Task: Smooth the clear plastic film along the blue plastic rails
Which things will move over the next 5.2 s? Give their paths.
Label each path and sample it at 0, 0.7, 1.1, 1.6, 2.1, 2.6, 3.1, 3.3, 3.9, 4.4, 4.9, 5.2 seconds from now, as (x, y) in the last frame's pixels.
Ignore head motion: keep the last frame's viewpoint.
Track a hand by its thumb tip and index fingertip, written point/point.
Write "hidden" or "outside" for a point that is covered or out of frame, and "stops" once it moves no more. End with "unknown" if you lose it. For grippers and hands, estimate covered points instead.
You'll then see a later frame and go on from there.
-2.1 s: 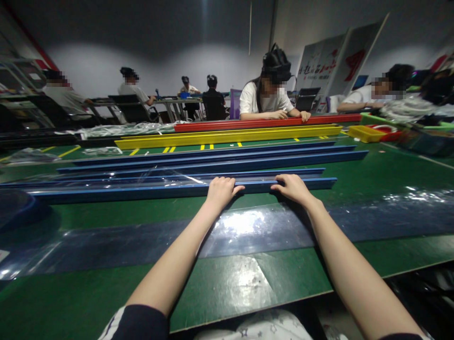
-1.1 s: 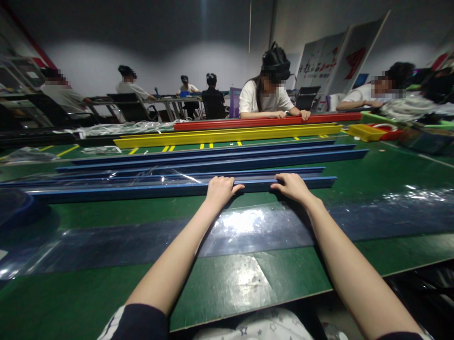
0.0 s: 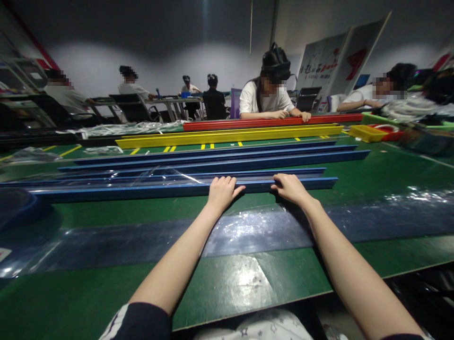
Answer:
blue plastic channel rail: (175, 188) (172, 188) (171, 188) (185, 187) (187, 187) (188, 188) (189, 189) (188, 189) (189, 189) (188, 189) (188, 189) (193, 187)
narrow clear plastic film strip: (178, 176) (176, 175) (175, 176) (189, 175) (191, 176) (192, 181) (192, 183) (192, 183) (193, 183) (192, 183) (191, 183) (196, 181)
right hand: (274, 186)/(272, 184) (256, 186)/(256, 185) (257, 186)/(256, 185) (280, 185)/(278, 183) (282, 185)/(280, 184) (282, 185)/(279, 184) (282, 185)/(280, 184) (282, 185)/(280, 184) (276, 186)/(279, 184) (255, 186)/(257, 186) (256, 185)/(257, 186) (265, 184)/(266, 185)

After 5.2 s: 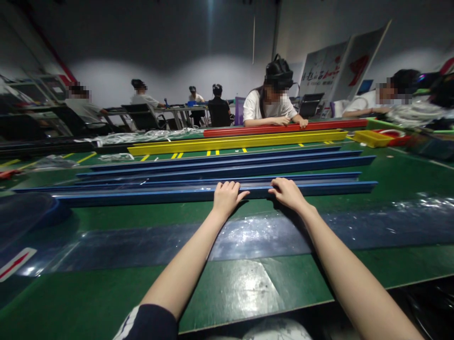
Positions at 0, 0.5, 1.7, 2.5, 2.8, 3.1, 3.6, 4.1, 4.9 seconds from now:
blue plastic channel rail: (200, 192) (216, 192) stops
narrow clear plastic film strip: (203, 186) (216, 187) stops
right hand: (270, 190)/(270, 190) (293, 188)/(293, 188) (293, 188)/(294, 189) (293, 189)/(293, 189) (293, 189)/(293, 189) (293, 188)/(293, 189) (293, 189)/(293, 189) (277, 191)/(278, 188) (262, 191)/(259, 191)

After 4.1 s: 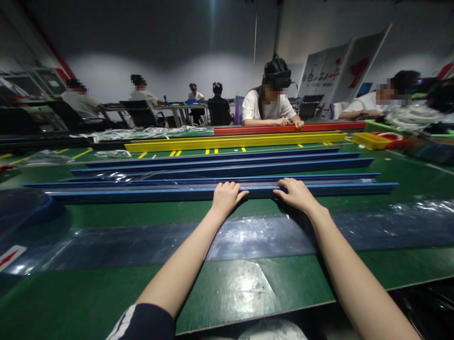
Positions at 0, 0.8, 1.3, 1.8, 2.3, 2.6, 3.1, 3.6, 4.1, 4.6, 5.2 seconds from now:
blue plastic channel rail: (214, 191) (213, 191) (230, 189) (240, 189) (242, 189) stops
narrow clear plastic film strip: (214, 186) (214, 186) (230, 182) (239, 182) (242, 183) stops
right hand: (276, 191)/(277, 189) (260, 191)/(258, 191) (284, 188)/(282, 187) (290, 189)/(286, 186) (259, 192)/(258, 188) (261, 191)/(259, 189) stops

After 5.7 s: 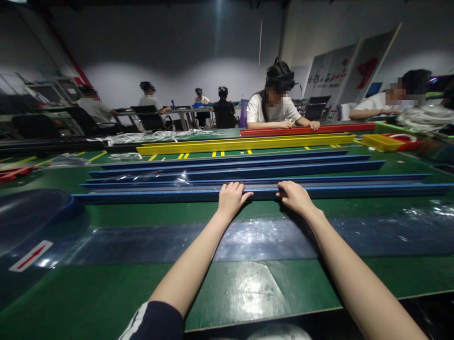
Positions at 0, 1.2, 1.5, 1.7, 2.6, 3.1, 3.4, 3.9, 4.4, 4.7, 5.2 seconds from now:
blue plastic channel rail: (261, 192) (261, 193) (261, 193) (262, 193) (272, 192) stops
narrow clear plastic film strip: (261, 187) (261, 188) (261, 188) (262, 188) (272, 187) stops
right hand: (280, 193)/(278, 193) (283, 193)/(282, 192) (274, 196)/(272, 191) (263, 195)/(264, 193) (288, 192)/(287, 192) (288, 193)/(287, 192) (288, 193)/(287, 192) (288, 193)/(287, 192) (285, 194)/(284, 192) (265, 195)/(265, 192) (264, 193)/(264, 194)

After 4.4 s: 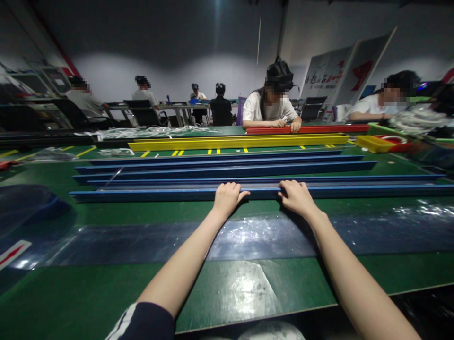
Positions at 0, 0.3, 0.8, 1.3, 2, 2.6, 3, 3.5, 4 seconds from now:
blue plastic channel rail: (266, 190) (266, 189) (266, 190) (269, 190) (280, 190) stops
narrow clear plastic film strip: (266, 186) (266, 186) (266, 186) (269, 186) (279, 185) stops
right hand: (280, 193)/(279, 190) (260, 194)/(260, 191) (259, 191)/(258, 192) (262, 191)/(261, 192) (281, 191)/(280, 192) (282, 191)/(280, 191) (266, 194)/(266, 191) (258, 192)/(261, 192) (258, 192)/(260, 192)

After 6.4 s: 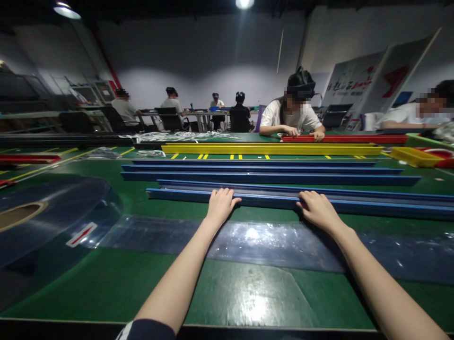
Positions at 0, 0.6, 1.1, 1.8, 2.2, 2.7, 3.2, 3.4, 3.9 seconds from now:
right hand: (298, 203)/(299, 202) (268, 201)/(271, 199) (266, 200)/(269, 201) (266, 200)/(270, 202) (269, 202)/(274, 201) (271, 201)/(276, 202) (274, 200)/(277, 202) (275, 201)/(278, 203) (281, 207)/(285, 207)

